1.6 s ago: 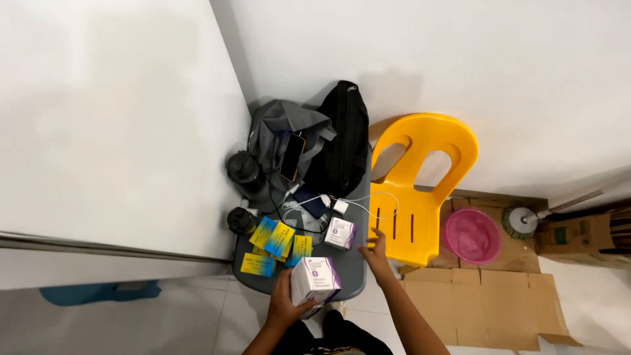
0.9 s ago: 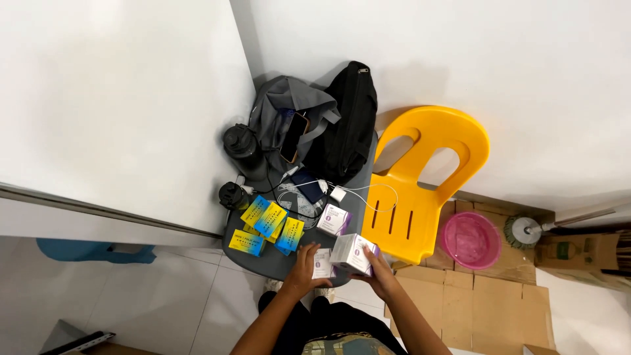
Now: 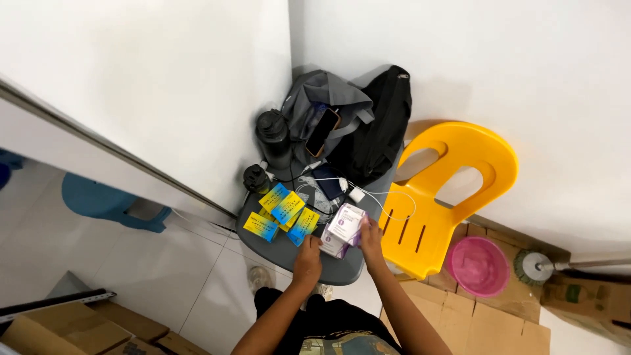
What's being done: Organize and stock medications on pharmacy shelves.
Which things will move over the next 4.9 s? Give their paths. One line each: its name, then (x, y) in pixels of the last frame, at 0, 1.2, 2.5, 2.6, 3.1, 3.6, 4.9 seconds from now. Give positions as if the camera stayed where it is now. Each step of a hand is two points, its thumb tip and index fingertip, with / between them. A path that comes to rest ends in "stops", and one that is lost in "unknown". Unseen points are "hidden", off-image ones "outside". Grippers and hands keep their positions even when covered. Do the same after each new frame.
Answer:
left hand: (317, 250)/(321, 245) (0, 343)/outside outside outside outside outside outside
right hand: (366, 219)/(367, 221) (70, 274)/(67, 277) outside outside outside outside outside

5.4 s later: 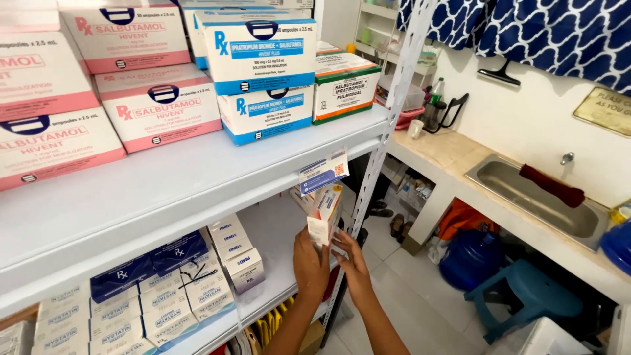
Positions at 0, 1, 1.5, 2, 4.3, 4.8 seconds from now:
white and orange ascorbic acid box: (324, 212) (307, 252) (303, 250) (300, 278) hidden hidden
white and orange ascorbic acid box: hidden (319, 261) (316, 257) (317, 287) outside hidden
white and orange ascorbic acid box: hidden (307, 181) (307, 181) (323, 220) hidden hidden
white and orange ascorbic acid box: (302, 205) (302, 205) (302, 205) (309, 238) hidden hidden
left hand: (323, 245)/(311, 226) (312, 276)/(289, 263) (309, 272)/(285, 266) (304, 300)/(276, 288) unknown
right hand: (338, 254)/(340, 232) (320, 220)/(322, 213) (310, 215)/(318, 209) (328, 267)/(338, 249) outside unknown

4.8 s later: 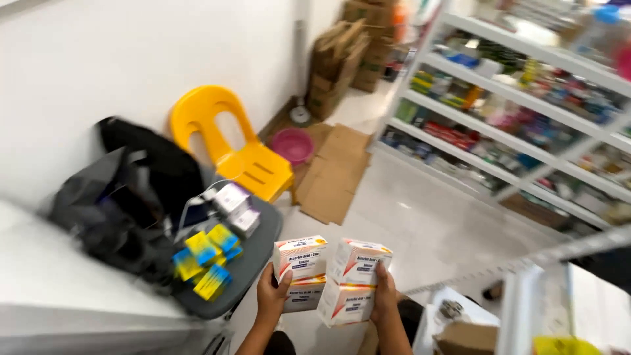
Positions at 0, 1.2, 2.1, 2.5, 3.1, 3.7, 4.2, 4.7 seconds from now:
white and orange ascorbic acid box: (301, 257) (252, 203) (252, 210) (253, 214) (238, 211) stops
white and orange ascorbic acid box: (304, 293) (269, 229) (267, 240) (265, 244) hidden hidden hidden hidden
white and orange ascorbic acid box: (362, 262) (281, 210) (280, 209) (283, 207) (273, 207) (274, 205) (265, 223) (259, 238)
white and orange ascorbic acid box: (347, 303) (292, 240) (291, 233) (297, 229) (286, 231) (287, 229) (277, 235) hidden
left hand: (290, 272)/(288, 268) (255, 219)/(245, 222) (260, 224)/(243, 227) (259, 236)/(258, 250) (252, 230)/(250, 226) (253, 232)/(252, 232) (273, 248)/(256, 243) (249, 255)/(236, 245)
right hand: (380, 265)/(364, 262) (294, 205)/(280, 224) (283, 193)/(266, 216) (288, 192)/(276, 212) (278, 193)/(268, 213) (281, 191)/(273, 209) (271, 207)/(262, 211) (270, 231)/(254, 221)

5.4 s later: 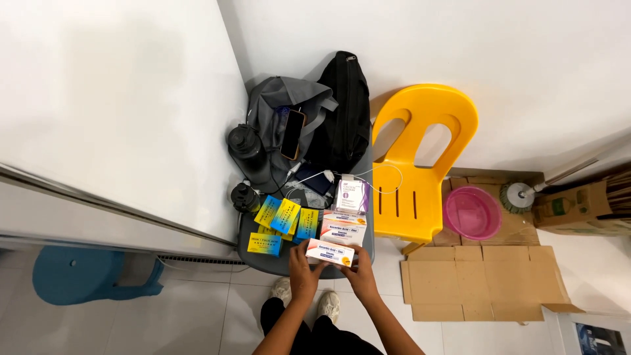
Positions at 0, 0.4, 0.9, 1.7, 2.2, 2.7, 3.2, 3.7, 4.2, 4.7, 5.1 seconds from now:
white and orange ascorbic acid box: (343, 230) (343, 230) (346, 229) (337, 243) (334, 239) (340, 244) (340, 244) (340, 244) (340, 244) hidden hidden
white and orange ascorbic acid box: (330, 252) (327, 251) (301, 246) (304, 227) (306, 225) (306, 225) (306, 225) hidden hidden hidden hidden
left hand: (326, 262)/(309, 240) (323, 259)/(308, 235) (301, 258)/(280, 249) (314, 247)/(290, 241) (321, 270)/(305, 266) (367, 291)/(369, 280) (443, 345)/(456, 327) outside outside outside outside
right hand: (337, 266)/(348, 248) (364, 244)/(370, 235) (350, 239)/(359, 226) (337, 257)/(353, 245) (332, 264)/(356, 247) (379, 294)/(399, 289) outside outside outside outside outside

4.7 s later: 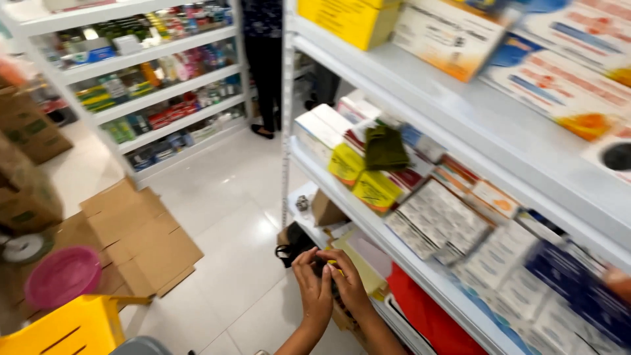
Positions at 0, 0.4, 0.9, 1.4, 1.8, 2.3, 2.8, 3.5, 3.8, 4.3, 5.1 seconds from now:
left hand: (324, 266)/(316, 249) (429, 305)/(433, 290) outside outside outside outside outside outside outside outside outside
right hand: (329, 265)/(318, 255) (435, 306)/(426, 296) outside outside outside outside outside outside outside outside outside

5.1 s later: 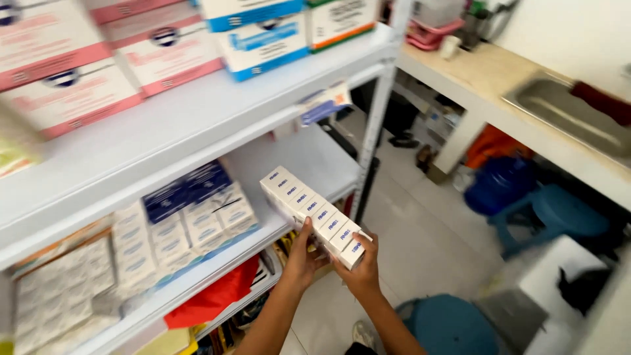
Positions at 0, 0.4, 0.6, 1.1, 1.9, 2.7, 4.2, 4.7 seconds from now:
long pack of white medicine boxes with blue logos: (312, 215) (408, 223) (455, 229) (606, 280) outside outside outside hidden
left hand: (308, 220)/(320, 221) (399, 238)/(401, 231) (439, 244)/(437, 241) (582, 282)/(567, 287) outside outside (614, 223)/(619, 212) (460, 190)/(449, 168)
right hand: (334, 257)/(355, 238) (416, 273)/(447, 268) (458, 280)/(495, 278) (555, 322)/(606, 341) outside outside outside (471, 184)/(467, 170)

